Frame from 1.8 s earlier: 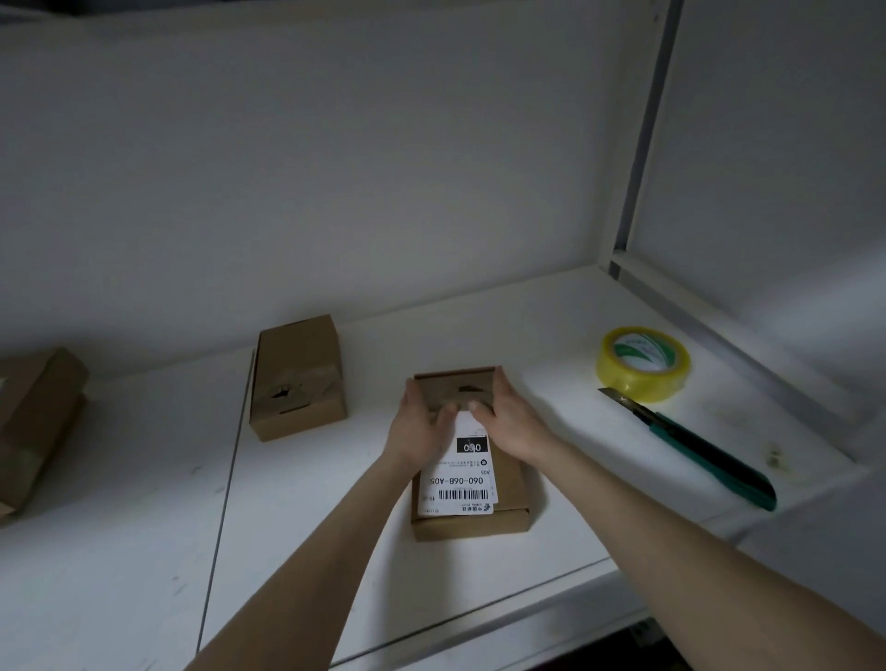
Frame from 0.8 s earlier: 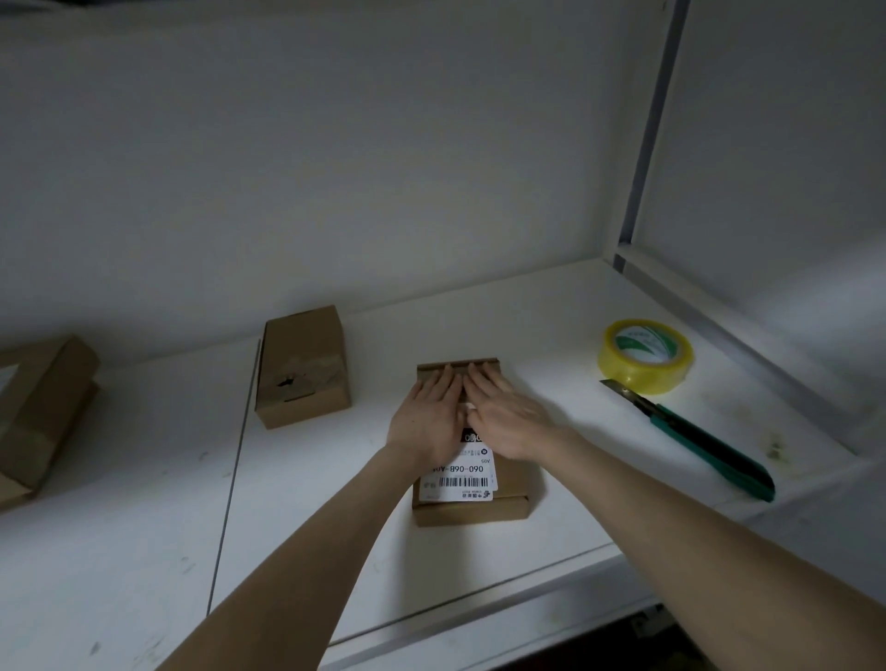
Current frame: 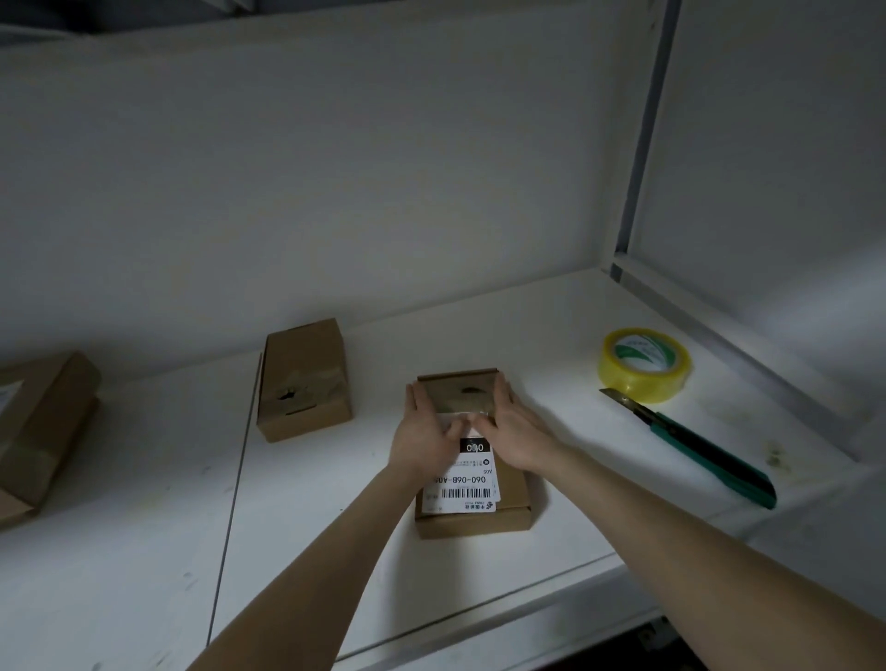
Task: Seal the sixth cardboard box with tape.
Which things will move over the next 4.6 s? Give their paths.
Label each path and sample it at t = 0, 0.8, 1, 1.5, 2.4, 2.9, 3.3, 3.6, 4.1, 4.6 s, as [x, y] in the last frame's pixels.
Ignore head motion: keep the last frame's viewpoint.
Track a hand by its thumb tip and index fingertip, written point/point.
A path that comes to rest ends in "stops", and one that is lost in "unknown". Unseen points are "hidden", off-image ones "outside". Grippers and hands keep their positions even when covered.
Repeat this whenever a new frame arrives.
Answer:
flat cardboard box with white shipping label: [471, 454] [469, 453] [470, 454] [470, 457] [455, 396] [457, 404] stops
yellow roll of clear packing tape: [644, 364] [644, 364] [644, 364] [644, 364] [644, 364] [646, 363] [644, 368] [608, 330] [531, 357] [547, 368]
green utility knife: [700, 452] [700, 452] [700, 452] [700, 452] [614, 441] [651, 453] [672, 436] [655, 438] stops
left hand: [461, 415]/[416, 379] [455, 408]/[436, 373] [457, 412]/[422, 377] [477, 414]/[439, 377] [494, 384]/[482, 352] [634, 454]/[653, 428] [642, 435]/[673, 411] [598, 344]/[576, 301] [501, 324]/[508, 326] [504, 332]/[507, 337]
right hand: [467, 410]/[495, 368] [469, 409]/[477, 378] [468, 409]/[479, 372] [487, 399]/[506, 367] [608, 447]/[609, 435] [679, 371]/[660, 372] [666, 380]/[649, 360] [616, 339]/[612, 321] [524, 344]/[525, 345] [528, 336]/[536, 359]

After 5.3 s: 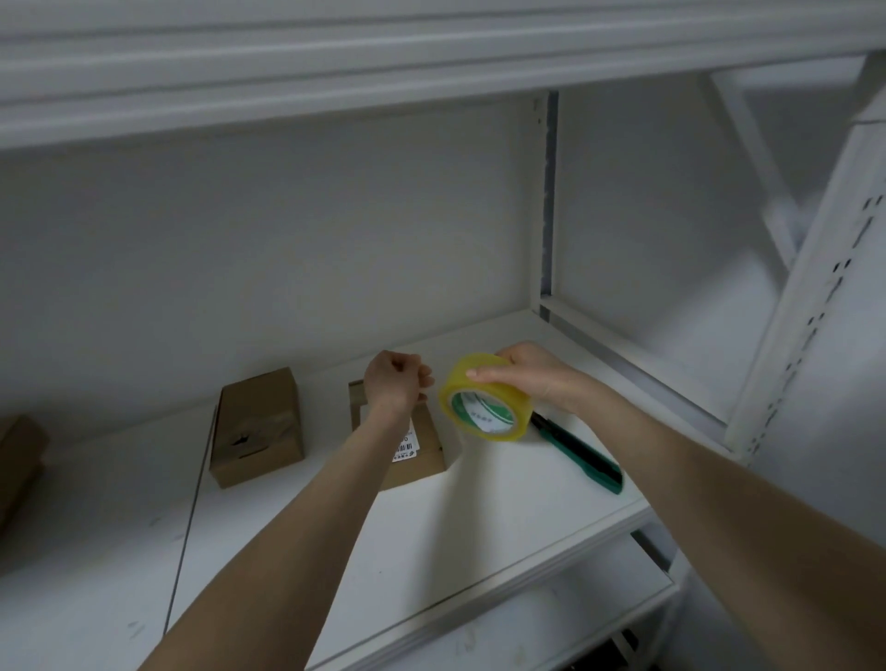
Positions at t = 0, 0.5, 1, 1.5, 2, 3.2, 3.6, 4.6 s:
flat cardboard box with white shipping label: [397, 434] [397, 434] [397, 434] [397, 434] [397, 434] [397, 434] [397, 434] [373, 442]
yellow roll of clear packing tape: [486, 398] [489, 392] [475, 436] [489, 476] [485, 423] [480, 408] [475, 411] [471, 377]
left hand: [406, 356]/[411, 360] [391, 339]/[393, 339] [341, 397]/[340, 398] [360, 445]/[355, 450] [344, 386]/[343, 391] [340, 428]/[345, 434] [341, 430]/[333, 432] [335, 350]/[351, 391]
right hand: [467, 376]/[491, 388] [465, 354]/[479, 368] [438, 396]/[463, 402] [429, 437]/[460, 453] [442, 377]/[464, 391] [423, 394]/[450, 375] [424, 399]/[447, 382] [442, 331]/[469, 351]

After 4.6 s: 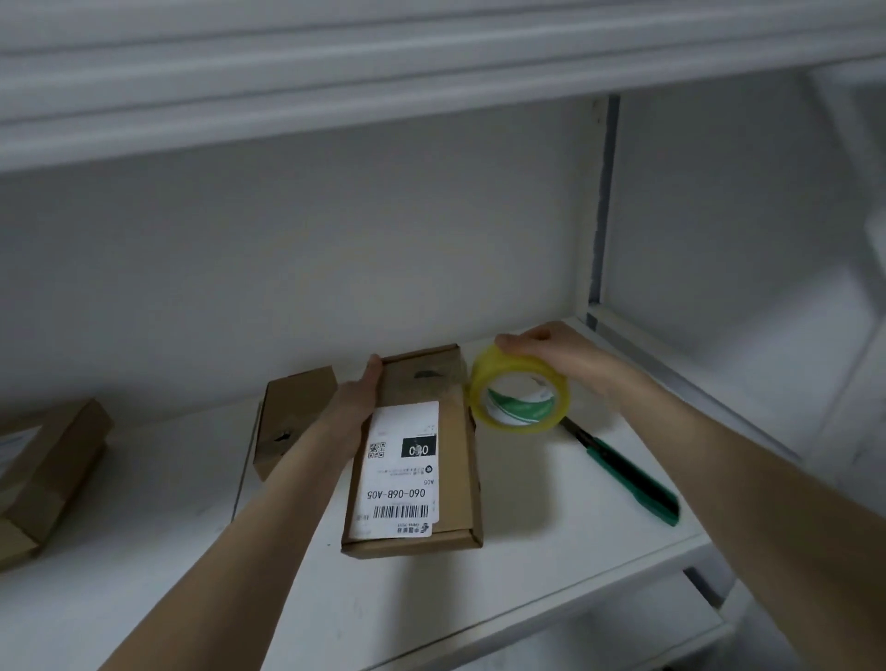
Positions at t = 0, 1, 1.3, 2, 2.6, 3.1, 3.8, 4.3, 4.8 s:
flat cardboard box with white shipping label: [415, 451] [435, 457] [429, 469] [413, 487] [415, 460] [422, 474] [401, 464] [418, 468] [439, 450]
yellow roll of clear packing tape: [519, 390] [516, 407] [511, 427] [487, 413] [544, 418] [543, 439] [521, 407] [545, 425] [523, 414]
left hand: [379, 354]/[393, 396] [440, 385]/[466, 414] [454, 351]/[477, 387] [434, 422]/[428, 371] [418, 392]/[414, 353] [418, 394]/[412, 370] [389, 357]/[406, 381] [398, 366]/[427, 383] [440, 380]/[452, 395]
right hand: [490, 340]/[518, 363] [465, 350]/[491, 370] [458, 382]/[496, 400] [469, 379]/[493, 397] [497, 367]/[537, 385] [491, 400]/[533, 416] [507, 357]/[521, 380] [503, 381]/[538, 403] [482, 350]/[503, 383]

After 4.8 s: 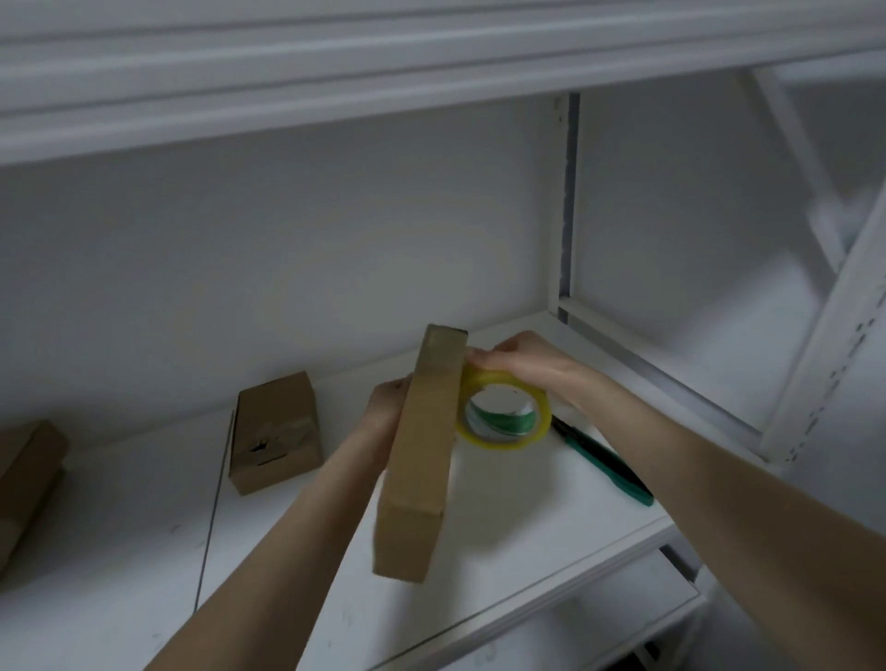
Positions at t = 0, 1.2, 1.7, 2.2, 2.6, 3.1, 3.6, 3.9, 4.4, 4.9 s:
flat cardboard box with white shipping label: [422, 450] [417, 509] [406, 483] [401, 469] [412, 472] [410, 519] [415, 515] [410, 476] [429, 462] [439, 476]
yellow roll of clear packing tape: [503, 408] [500, 453] [488, 398] [528, 429] [537, 438] [525, 467] [514, 453] [525, 422] [516, 421] [520, 415]
left hand: [420, 379]/[432, 393] [470, 410]/[425, 411] [423, 367]/[423, 395] [400, 360]/[402, 385] [405, 363]/[410, 385] [387, 422]/[406, 450] [400, 415]/[400, 460] [386, 379]/[394, 423] [396, 380]/[435, 420] [487, 370]/[487, 393]
right hand: [459, 347]/[481, 379] [464, 428]/[483, 437] [472, 361]/[486, 368] [474, 381]/[517, 403] [476, 400]/[514, 418] [456, 442]/[503, 438] [468, 425]/[502, 436] [490, 382]/[520, 399] [483, 372]/[482, 387] [464, 382]/[507, 388]

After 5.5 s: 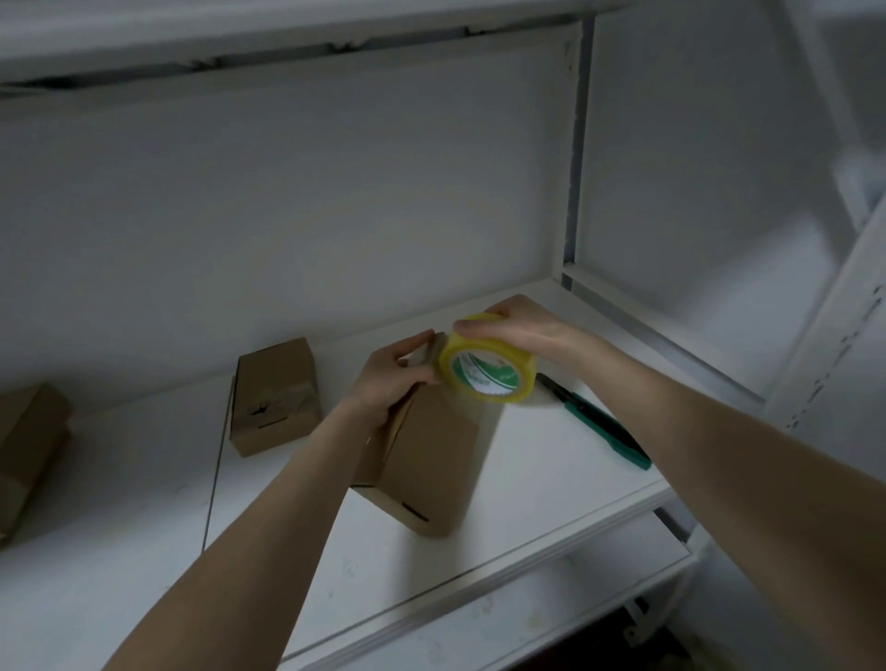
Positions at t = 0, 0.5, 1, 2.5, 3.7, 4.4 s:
flat cardboard box with white shipping label: [422, 445] [413, 446] [409, 456] [405, 437] [413, 454] [413, 454]
yellow roll of clear packing tape: [486, 362] [509, 386] [529, 413] [524, 386] [500, 376] [515, 387]
green utility knife: [598, 422] [598, 422] [598, 422] [598, 422] [545, 345] [446, 378]
left hand: [441, 378]/[436, 330] [411, 381]/[407, 342] [397, 397]/[395, 366] [460, 391]/[439, 358] [471, 348]/[461, 326] [452, 401]/[436, 389]
right hand: [453, 327]/[471, 326] [470, 339]/[496, 361] [457, 385]/[504, 372] [476, 365]/[499, 362] [533, 344]/[536, 338] [468, 358]/[503, 362]

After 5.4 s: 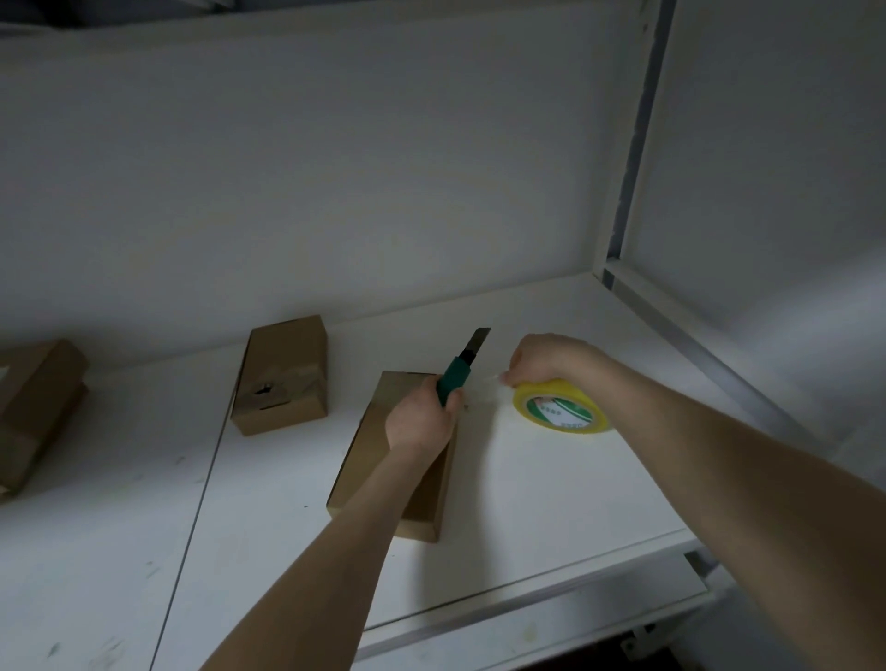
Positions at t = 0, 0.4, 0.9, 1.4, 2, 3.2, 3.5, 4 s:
flat cardboard box with white shipping label: [395, 454] [400, 455] [412, 450] [410, 440] [412, 435] [407, 444] stops
yellow roll of clear packing tape: [562, 405] [558, 409] [556, 409] [553, 410] [551, 412] [568, 417] [574, 416] [597, 415]
green utility knife: [451, 380] [454, 394] [476, 423] [477, 423] [477, 415] [481, 426] [511, 434] [504, 464]
left hand: [455, 384]/[444, 388] [458, 407]/[444, 396] [470, 435]/[466, 436] [457, 450]/[466, 435] [455, 439]/[466, 423] [462, 447]/[462, 411] [490, 444]/[483, 432] [565, 355]/[556, 354]
right hand: [497, 376]/[524, 378] [512, 376]/[528, 377] [522, 376]/[530, 376] [519, 377]/[527, 377] [518, 376]/[524, 374] [528, 365]/[536, 368] [540, 359]/[550, 369] [566, 355]/[570, 362]

